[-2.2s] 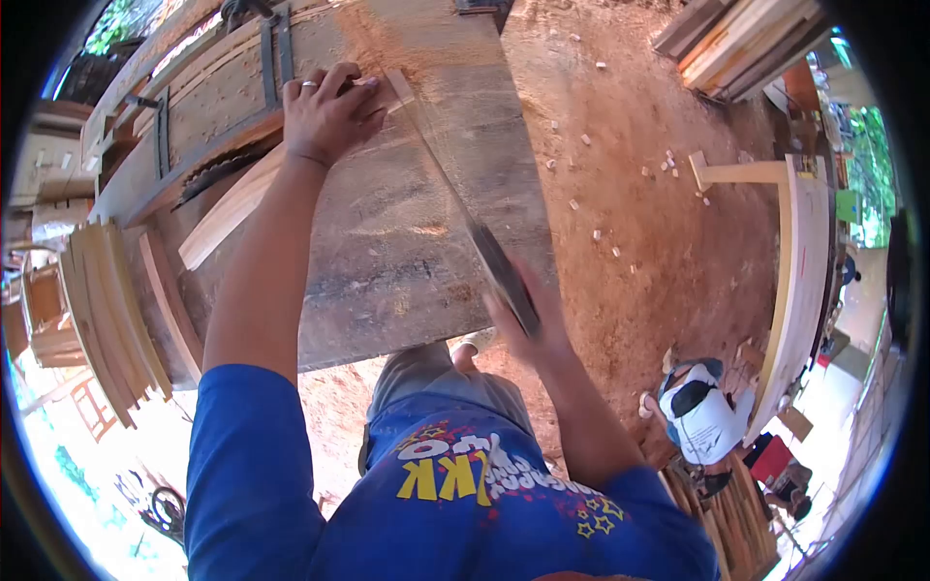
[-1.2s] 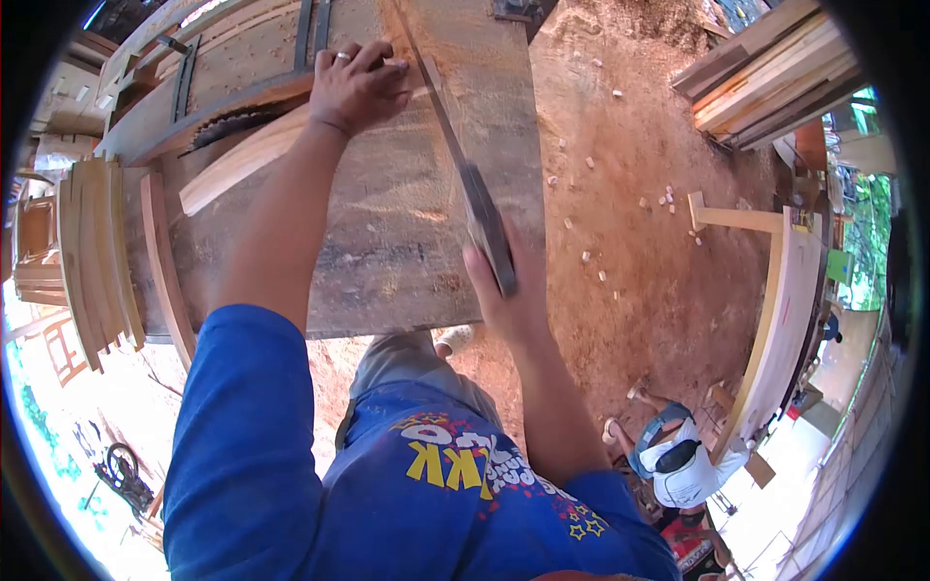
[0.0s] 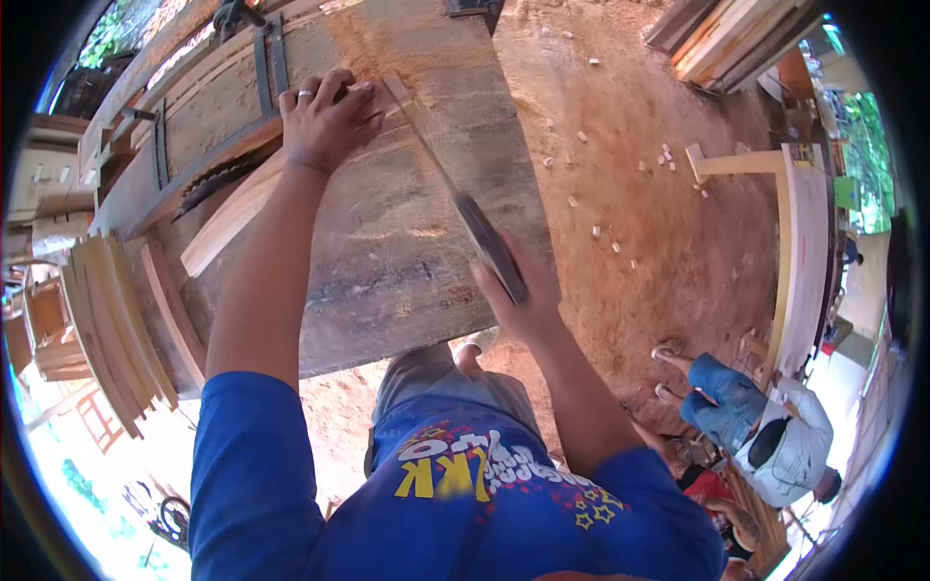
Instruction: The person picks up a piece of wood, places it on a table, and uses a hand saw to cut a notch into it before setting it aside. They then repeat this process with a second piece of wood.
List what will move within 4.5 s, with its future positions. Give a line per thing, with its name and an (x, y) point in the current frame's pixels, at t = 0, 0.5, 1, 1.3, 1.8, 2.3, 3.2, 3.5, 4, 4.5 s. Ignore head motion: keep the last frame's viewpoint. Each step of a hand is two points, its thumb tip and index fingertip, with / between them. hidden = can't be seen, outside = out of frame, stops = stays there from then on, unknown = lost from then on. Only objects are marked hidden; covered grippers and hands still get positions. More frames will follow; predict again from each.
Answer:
hand saw: (452, 189) (413, 98) (416, 103) (408, 96) (406, 112) (401, 108) (431, 151) (498, 278) (472, 226) (427, 137)
curved pale wood piece: (273, 171) (266, 181) (263, 180) (258, 190) (272, 171) (268, 177) (273, 179) stops
right hand: (480, 270)/(491, 231) (435, 208)/(456, 157) (429, 208)/(455, 160) (427, 200)/(451, 155) (426, 202)/(447, 159) (430, 204)/(446, 163) (459, 241)/(477, 194) (538, 400)/(553, 359) (493, 319)/(511, 275) (456, 228)/(473, 186)

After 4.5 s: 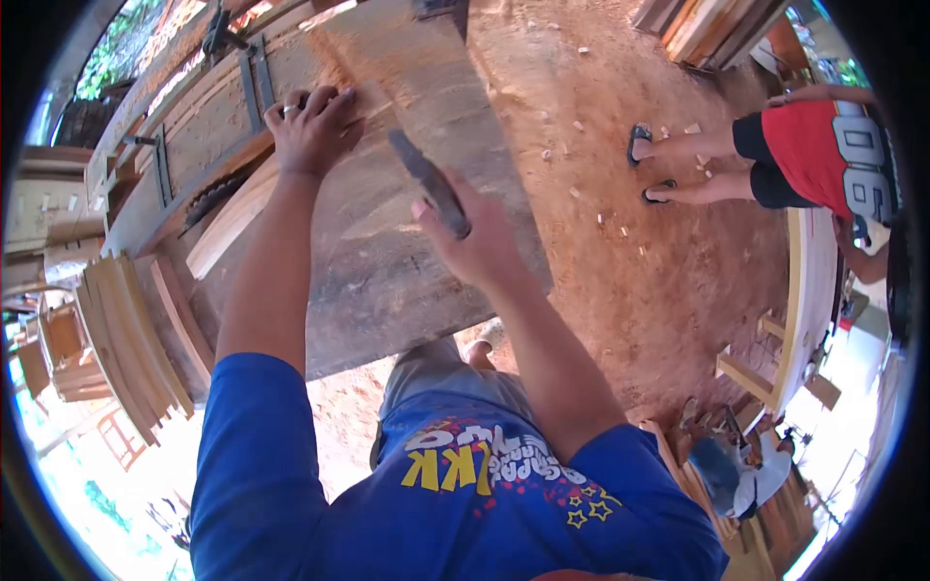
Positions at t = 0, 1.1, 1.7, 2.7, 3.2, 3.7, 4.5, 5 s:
hand saw: (395, 134) (439, 184) (463, 158) (445, 196) (459, 189) (451, 176) (608, 345) (531, 426)
curved pale wood piece: (264, 182) (268, 175) (266, 175) (263, 177) (262, 179) (259, 179) (274, 208) (275, 206)
left hand: (358, 121)/(353, 95) (360, 124)/(352, 94) (360, 122)/(353, 95) (357, 123)/(352, 94) (358, 121)/(351, 99) (358, 125)/(351, 96) (383, 156)/(367, 119) (336, 201)/(313, 160)
right hand: (430, 217)/(445, 176) (478, 265)/(485, 223) (503, 266)/(516, 225) (483, 282)/(491, 240) (551, 282)/(534, 298) (548, 256)/(532, 276) (599, 373)/(604, 375) (523, 447)/(529, 446)

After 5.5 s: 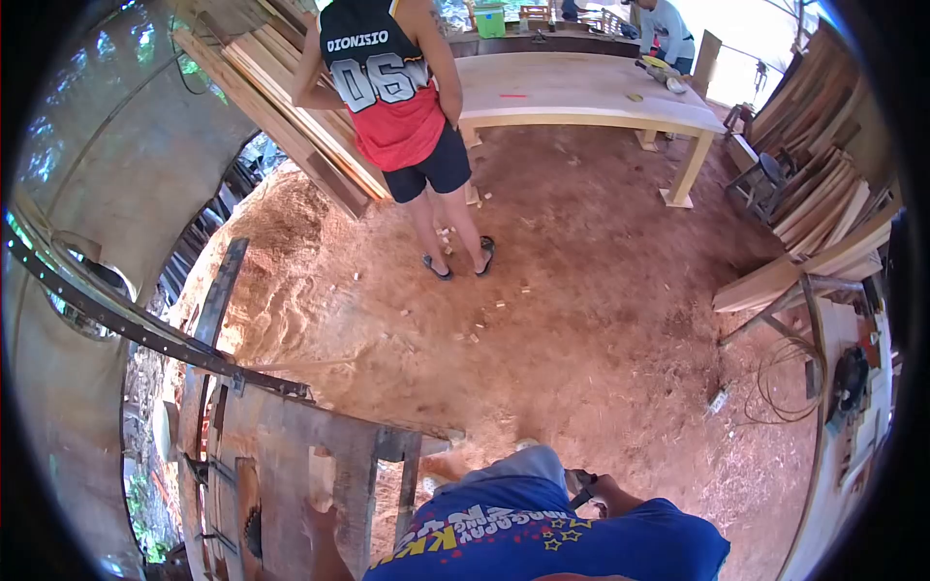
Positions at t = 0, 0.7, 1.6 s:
hand saw: (575, 481) (576, 483) (541, 500)
left hand: (335, 507)/(303, 494) (336, 537)/(299, 521) (341, 546)/(319, 536)
right hand: (577, 491)/(585, 491) (585, 493)/(592, 489) (564, 515)/(571, 509)

